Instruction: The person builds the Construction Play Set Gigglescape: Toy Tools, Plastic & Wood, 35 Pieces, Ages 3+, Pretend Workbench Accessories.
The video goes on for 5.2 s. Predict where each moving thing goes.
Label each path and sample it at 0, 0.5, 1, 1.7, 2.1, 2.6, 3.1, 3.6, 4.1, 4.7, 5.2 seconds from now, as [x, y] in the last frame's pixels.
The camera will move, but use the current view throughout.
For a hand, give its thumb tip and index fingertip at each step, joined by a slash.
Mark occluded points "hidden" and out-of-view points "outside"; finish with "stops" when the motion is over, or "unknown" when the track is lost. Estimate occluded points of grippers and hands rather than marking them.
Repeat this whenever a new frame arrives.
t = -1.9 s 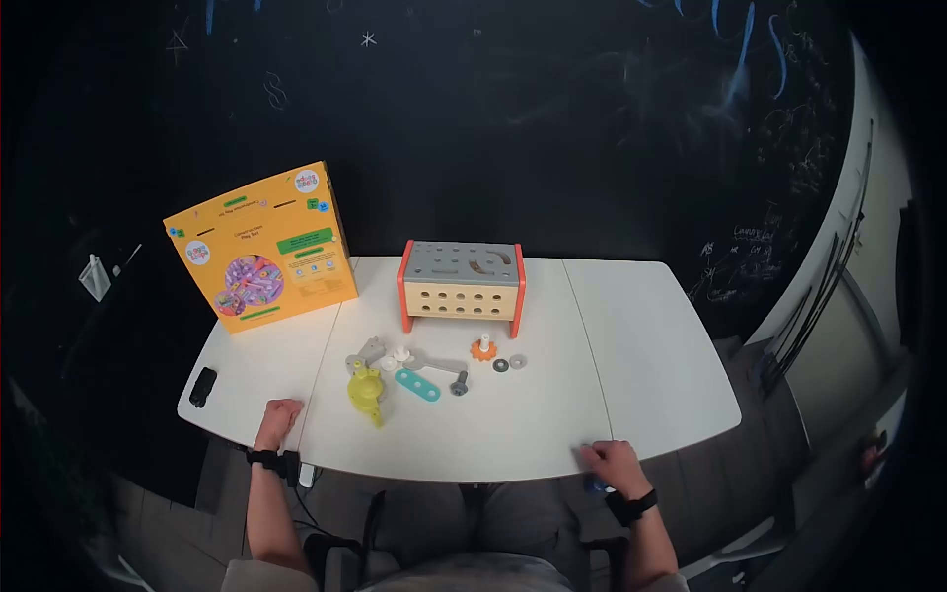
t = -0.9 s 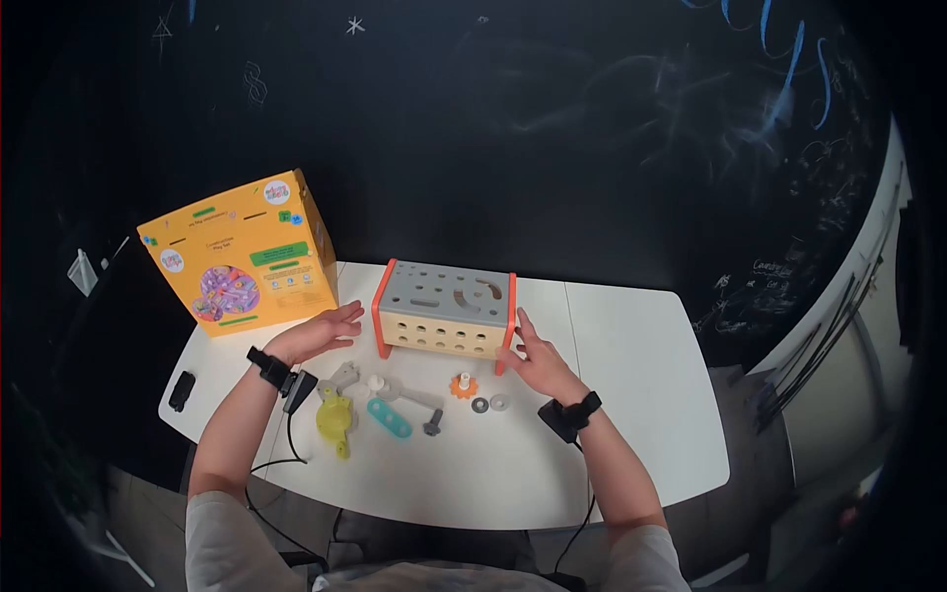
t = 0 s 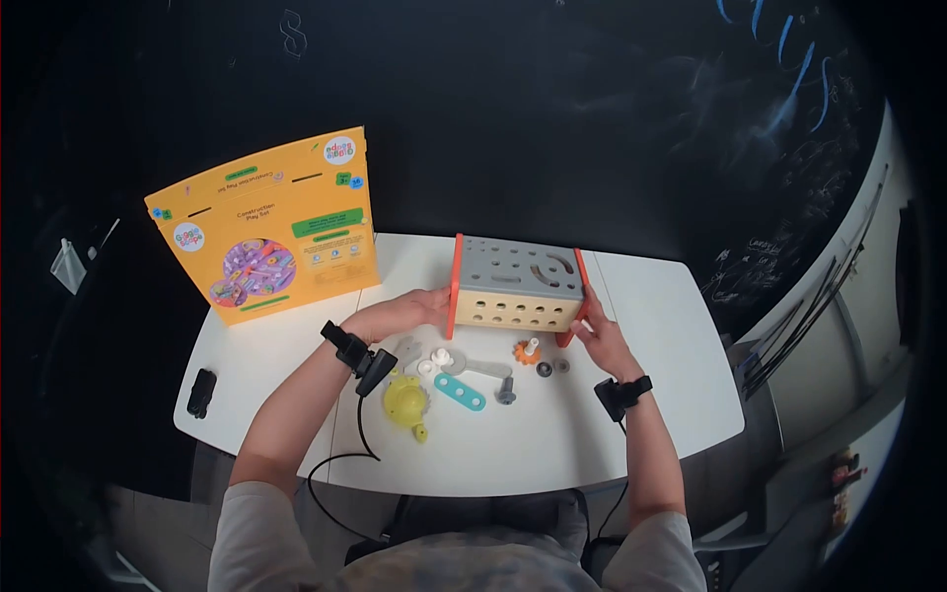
yellow toy circular saw: [404, 398] [404, 398] [419, 404] [491, 410] [557, 319] [553, 258] [569, 275] [551, 229] [534, 223] [498, 175] [503, 210]
left hand: [443, 321]/[462, 285] [384, 393]/[412, 362] [396, 405]/[403, 380] [454, 428]/[460, 399] [502, 340]/[494, 329] [495, 260]/[495, 252] [527, 286]/[519, 268] [526, 264]/[527, 244] [514, 258]/[514, 241] [484, 209]/[486, 194] [485, 231]/[496, 212]
right hand: [573, 319]/[591, 280] [578, 343]/[586, 312] [496, 428]/[491, 394] [507, 416]/[512, 394] [583, 322]/[592, 316] [567, 269]/[573, 232] [610, 308]/[618, 248] [727, 369]/[725, 370] [751, 281]/[754, 299] [648, 150]/[650, 144] [508, 234]/[509, 167]

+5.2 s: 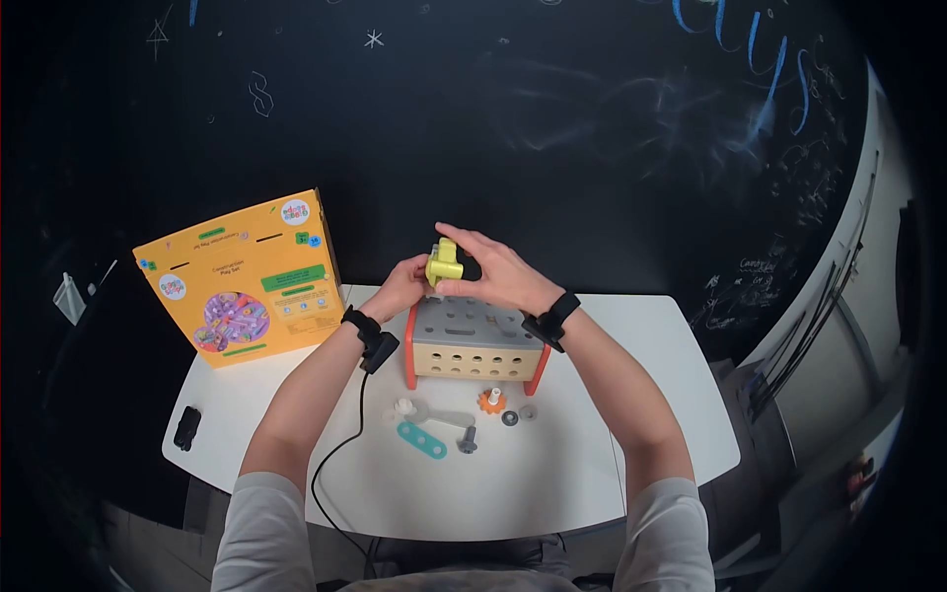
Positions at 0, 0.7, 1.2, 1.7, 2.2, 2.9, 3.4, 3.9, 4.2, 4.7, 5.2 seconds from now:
yellow toy circular saw: [444, 262] [434, 277] [428, 291] stops
left hand: [435, 282]/[447, 262] [433, 288]/[438, 273] [430, 298]/[430, 279] [422, 300]/[425, 283] [422, 300]/[425, 283] [425, 300]/[427, 282] [423, 299]/[426, 282] [422, 305]/[421, 283] [416, 328]/[417, 301] [414, 330]/[408, 298] [345, 348]/[349, 344]
right hand: [438, 288]/[443, 220] [430, 296]/[428, 246] [434, 308]/[417, 265] [434, 310]/[417, 258] [507, 362]/[506, 296] [506, 364]/[526, 329] [504, 364]/[533, 333] [504, 361]/[529, 327] [501, 365]/[526, 322] [565, 357]/[569, 353] [509, 402]/[516, 397]

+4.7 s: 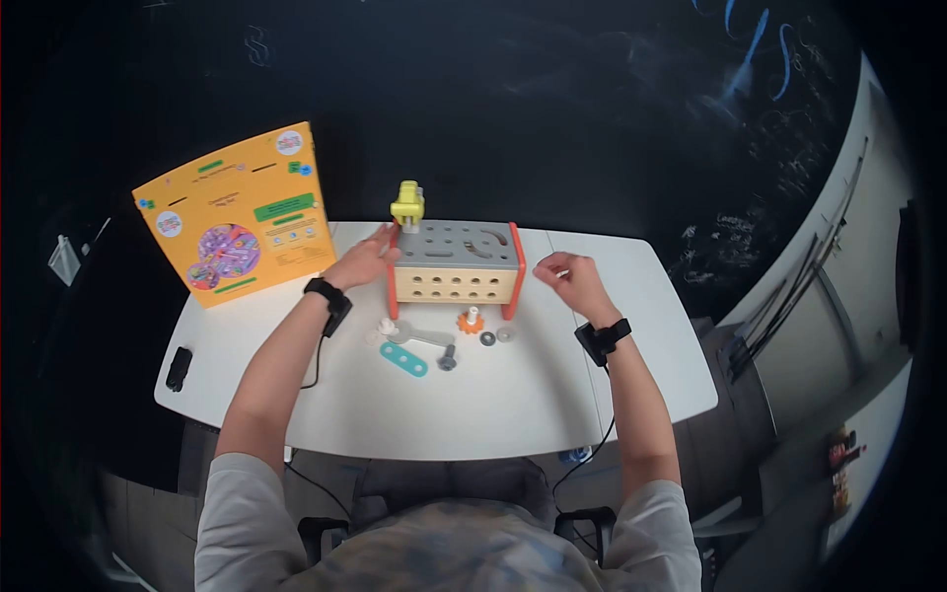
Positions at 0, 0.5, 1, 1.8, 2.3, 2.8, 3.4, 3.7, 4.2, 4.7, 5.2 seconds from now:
orange gear with white bolt: [471, 321] [471, 321] [465, 342] stops
white toy bolt: [388, 327] [388, 327] [388, 327] [384, 319] [388, 327] [391, 335] [438, 317] [453, 321] [440, 327] stops
left hand: [397, 247]/[391, 221] [332, 266]/[335, 265] [353, 300]/[356, 296] [379, 310]/[379, 308] [368, 344]/[367, 336] [385, 336]/[385, 330] [382, 334]/[386, 314] [371, 337]/[374, 330] [375, 347]/[373, 333] stops
right hand: [537, 268]/[541, 267] [486, 320]/[493, 316] [466, 336]/[476, 335] [512, 335]/[505, 320] [483, 339]/[475, 321] [439, 333]/[437, 314] [442, 326]/[444, 311] [458, 327]/[458, 314] [447, 333]/[448, 319] [450, 330]/[453, 319] [464, 319]/[462, 315]

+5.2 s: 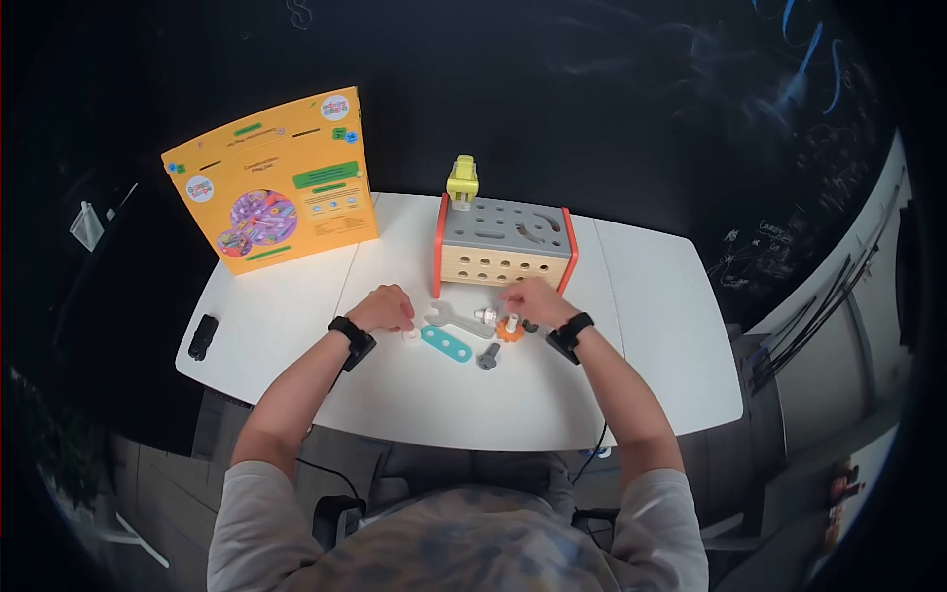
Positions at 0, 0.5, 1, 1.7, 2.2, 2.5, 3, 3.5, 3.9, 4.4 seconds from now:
orange gear with white bolt: [509, 329] [512, 329] [540, 308] [517, 334] stops
gray toy bolt: [488, 357] [488, 357] [488, 357] [488, 357] [488, 357] [488, 357] [488, 357] [488, 357] [483, 364] [466, 315]
left hand: [411, 324]/[407, 317] [417, 309]/[412, 299] [408, 306]/[404, 297] [405, 307]/[401, 300] [406, 317]/[407, 310] [407, 322]/[409, 313] [408, 337]/[412, 320] [406, 338]/[411, 321] [410, 338]/[411, 318] [460, 319]/[469, 305]
right hand: [509, 305]/[506, 301] [529, 324]/[524, 307] [543, 291]/[541, 298] [520, 326]/[518, 322] [519, 313]/[524, 307] [493, 331]/[493, 326] [480, 327]/[479, 322] [503, 316]/[504, 310] [486, 369]/[483, 358] [481, 312]/[469, 306]

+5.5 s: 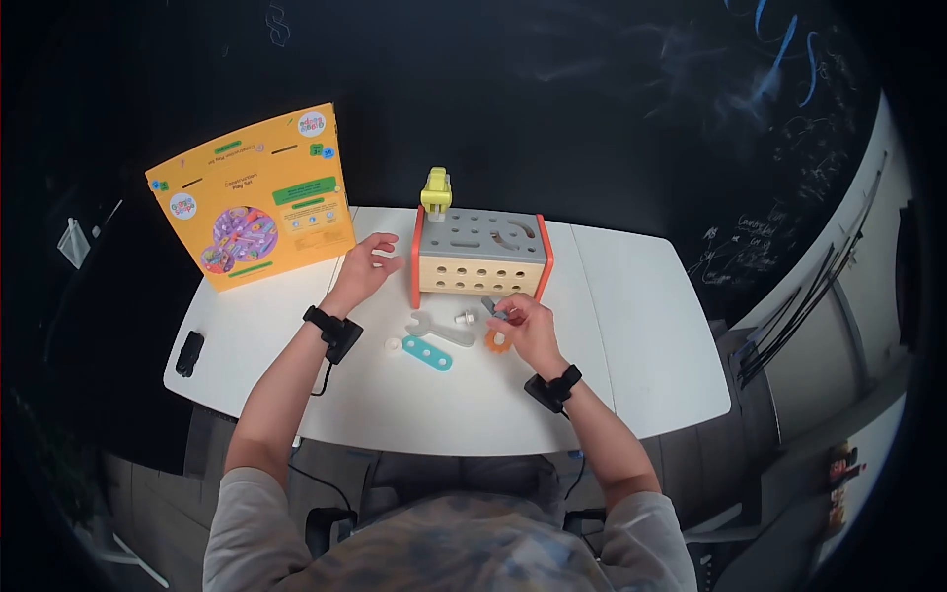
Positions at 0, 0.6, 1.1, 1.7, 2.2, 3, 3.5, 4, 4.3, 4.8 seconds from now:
white toy bolt: [465, 318] [465, 318] [465, 318] [465, 318] [465, 318] [465, 318] [454, 317] [434, 320] [421, 306] [404, 287]
white toy nut: [394, 345] [394, 345] [394, 345] [394, 345] [395, 340] [389, 324] [399, 321] [410, 320] [406, 317] [399, 313]
gray toy bolt: [494, 309] [468, 358] stops
left hand: [400, 259]/[394, 236] [429, 252]/[425, 226] [421, 265]/[423, 231] [389, 317]/[394, 291] [391, 350]/[399, 330] [389, 328]/[385, 319] [382, 342]/[388, 334] [411, 332]/[412, 312] [421, 319]/[423, 292] [406, 293]/[405, 275]
right hand: [490, 320]/[499, 309] [474, 370]/[473, 357] [480, 362]/[473, 354] [517, 274]/[516, 246] [525, 259]/[519, 240] [521, 250]/[521, 241] [470, 322]/[465, 318] [435, 322]/[433, 316] [430, 303]/[429, 299] [521, 225]/[528, 224]

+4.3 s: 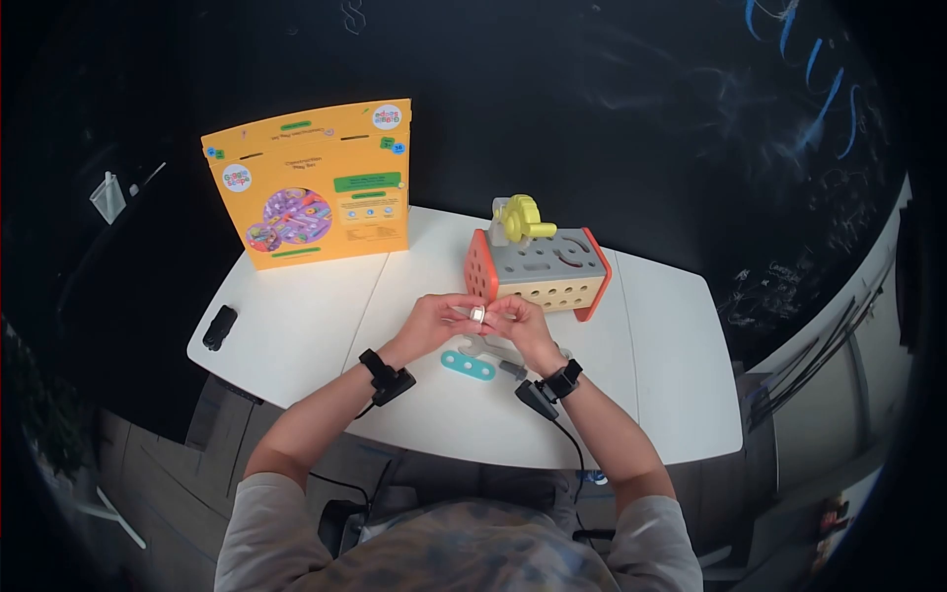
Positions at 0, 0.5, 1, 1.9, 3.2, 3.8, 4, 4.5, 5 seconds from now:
white toy bolt: [478, 314] [461, 292] [464, 287] [465, 254] [471, 255] [470, 250] [469, 250] hidden hidden
left hand: [479, 326]/[482, 300] [463, 299]/[464, 280] [466, 292]/[464, 274] [470, 260]/[468, 242] [472, 259]/[471, 245] [471, 253]/[469, 244] [470, 252]/[468, 241] [482, 259]/[468, 234] [479, 253]/[472, 231]
right hand: [487, 312]/[486, 307] [585, 247]/[589, 248] [596, 258]/[602, 245] [602, 257]/[598, 247] [601, 256]/[597, 247] [601, 257]/[599, 247] [601, 258]/[598, 249] [593, 264]/[593, 252] [593, 278]/[594, 277]

